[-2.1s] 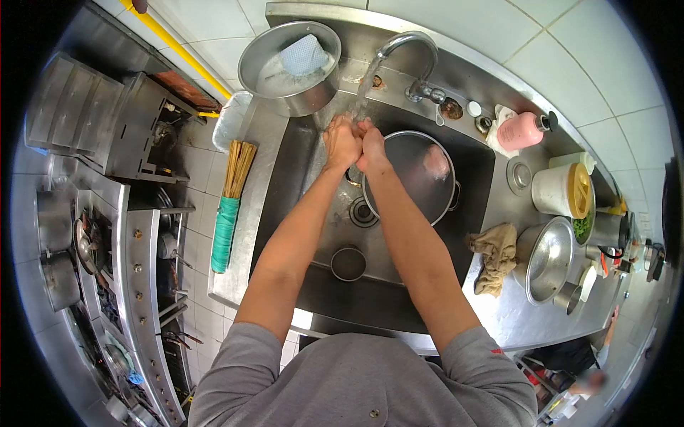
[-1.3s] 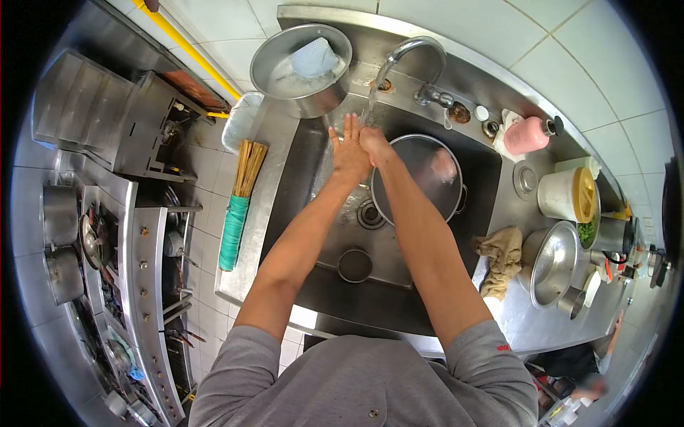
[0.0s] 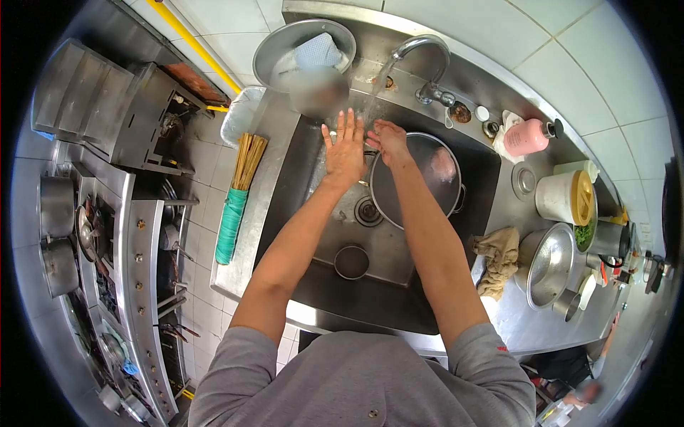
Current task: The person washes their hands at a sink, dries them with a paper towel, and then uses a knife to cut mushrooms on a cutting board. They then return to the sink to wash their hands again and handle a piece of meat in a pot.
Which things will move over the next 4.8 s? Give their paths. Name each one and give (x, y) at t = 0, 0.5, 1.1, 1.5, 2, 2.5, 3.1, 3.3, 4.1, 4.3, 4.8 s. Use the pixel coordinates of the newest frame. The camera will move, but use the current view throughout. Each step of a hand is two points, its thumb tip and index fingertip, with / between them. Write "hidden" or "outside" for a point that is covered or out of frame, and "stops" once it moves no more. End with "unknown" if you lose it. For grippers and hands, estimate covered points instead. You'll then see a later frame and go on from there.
left hand: (358, 154)/(358, 119) (355, 153)/(347, 119) (357, 140)/(357, 126) (358, 130)/(359, 126) (363, 129)/(353, 114) (360, 135)/(352, 128) (364, 146)/(358, 134) (367, 155)/(359, 143) (365, 167)/(352, 129) (363, 166)/(352, 129) (358, 158)/(352, 131)
right hand: (376, 124)/(373, 122) (377, 127)/(373, 125) (373, 129)/(366, 123) (372, 128)/(366, 124) (340, 144)/(353, 138) (344, 141)/(362, 135) (335, 153)/(338, 143) (336, 150)/(340, 143) (347, 138)/(350, 147) (351, 135)/(347, 144) (354, 131)/(348, 134)

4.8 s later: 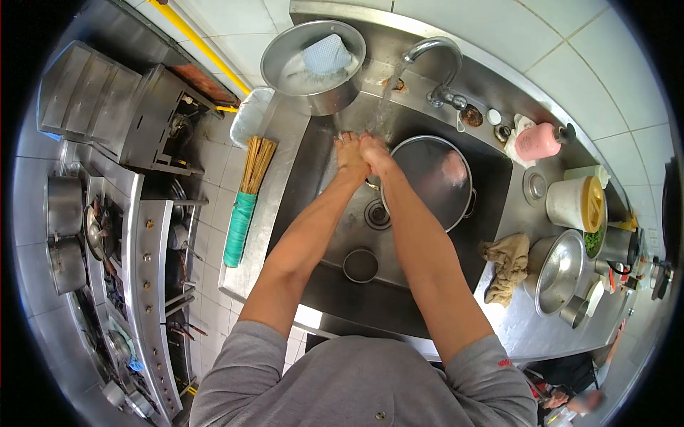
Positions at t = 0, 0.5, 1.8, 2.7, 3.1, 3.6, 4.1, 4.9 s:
left hand: (369, 162)/(362, 134) (368, 160)/(366, 130) (367, 156)/(364, 128) (372, 146)/(365, 117) (377, 157)/(373, 125) (379, 154)/(370, 121) (380, 160)/(368, 121) (377, 169)/(367, 130)
right hand: (364, 134)/(359, 137) (367, 132)/(366, 135) (369, 125)/(364, 132) (376, 117)/(364, 122) (371, 125)/(363, 131) (373, 118)/(364, 126) (366, 126)/(361, 130) (368, 129)/(362, 139)

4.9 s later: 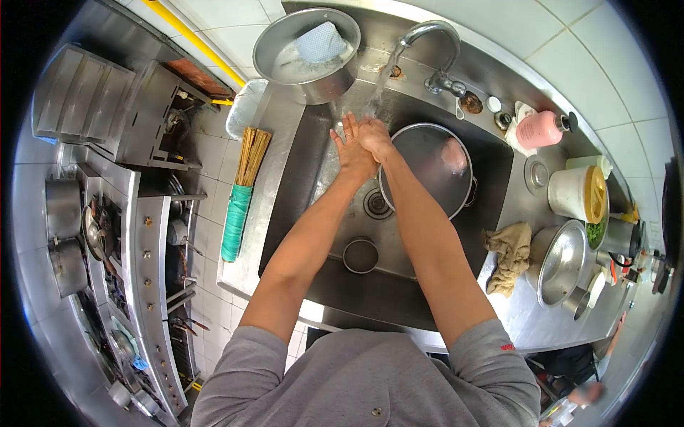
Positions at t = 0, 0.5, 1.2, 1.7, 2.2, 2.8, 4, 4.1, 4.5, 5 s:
left hand: (375, 157)/(364, 118) (380, 156)/(366, 114) (374, 156)/(361, 112) (373, 150)/(361, 109) (376, 147)/(364, 109) (381, 146)/(364, 109) (379, 146)/(369, 110) (378, 147)/(363, 108) (372, 152)/(356, 111) (369, 145)/(359, 113)
right hand: (365, 118)/(359, 127) (364, 109)/(365, 119) (376, 116)/(368, 118) (374, 119)/(368, 119) (379, 116)/(373, 116) (364, 115)/(365, 112) (373, 107)/(367, 121) (380, 106)/(368, 118) (377, 117)/(372, 119) (377, 121)/(371, 120)

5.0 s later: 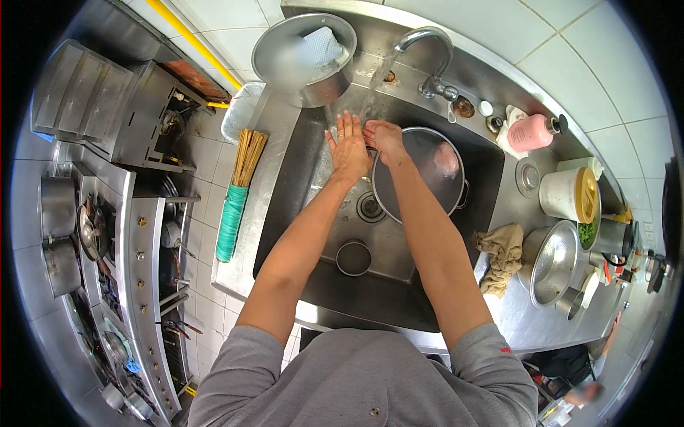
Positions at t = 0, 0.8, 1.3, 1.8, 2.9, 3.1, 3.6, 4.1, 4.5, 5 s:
left hand: (362, 148)/(353, 116) (358, 115)/(358, 120) (365, 112)/(362, 116) (364, 113)/(362, 116) (364, 113)/(361, 116) (363, 113)/(364, 115) (362, 116)/(368, 114) (362, 112)/(360, 118) (361, 113)/(361, 113) (342, 161)/(343, 125)
right hand: (371, 124)/(365, 124) (372, 118)/(366, 118) (372, 113)/(362, 116) (370, 117)/(362, 119) (369, 115)/(364, 116) (370, 118)/(367, 119) (364, 119)/(362, 117) (364, 116)/(363, 117) (415, 120)/(419, 125) (440, 121)/(450, 118)

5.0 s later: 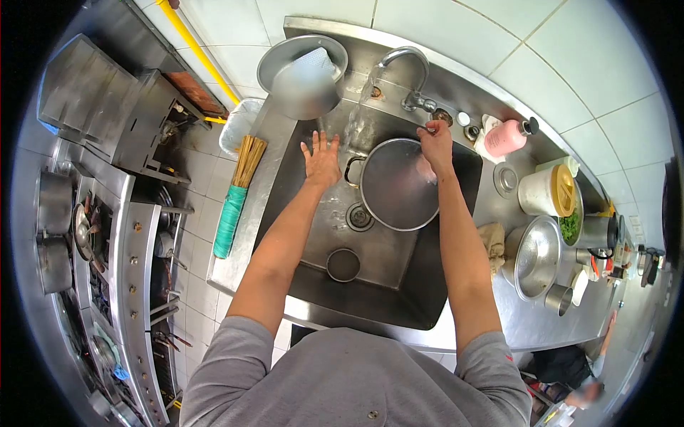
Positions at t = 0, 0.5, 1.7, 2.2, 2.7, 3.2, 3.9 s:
left hand: (333, 168)/(334, 136) (328, 171)/(331, 139) (340, 165)/(343, 138) (340, 162)/(345, 137) (342, 164)/(344, 135) (345, 143)/(349, 135) (349, 136)/(350, 136)

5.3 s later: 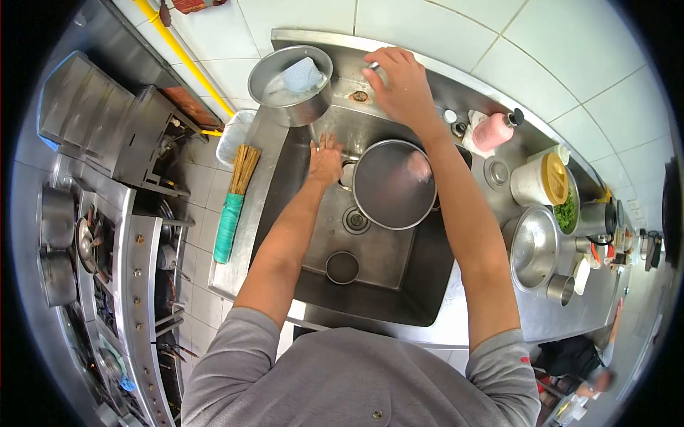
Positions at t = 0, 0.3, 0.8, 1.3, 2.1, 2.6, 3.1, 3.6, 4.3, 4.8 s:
chrome gooseneck faucet: (403, 64) (417, 80) (417, 80) (417, 80) hidden hidden hidden hidden hidden hidden
left hand: (337, 163)/(339, 145) (312, 204)/(322, 172) (310, 261)/(302, 248) (364, 311)/(359, 316) (464, 409)/(466, 404) (517, 410)/(518, 404) outside outside outside outside
right hand: (369, 75)/(371, 63) (429, 110)/(441, 116) (388, 227)/(390, 220) (408, 275)/(406, 272) (405, 387)/(403, 388) (461, 388)/(459, 386) (461, 414)/(455, 413) outside outside outside

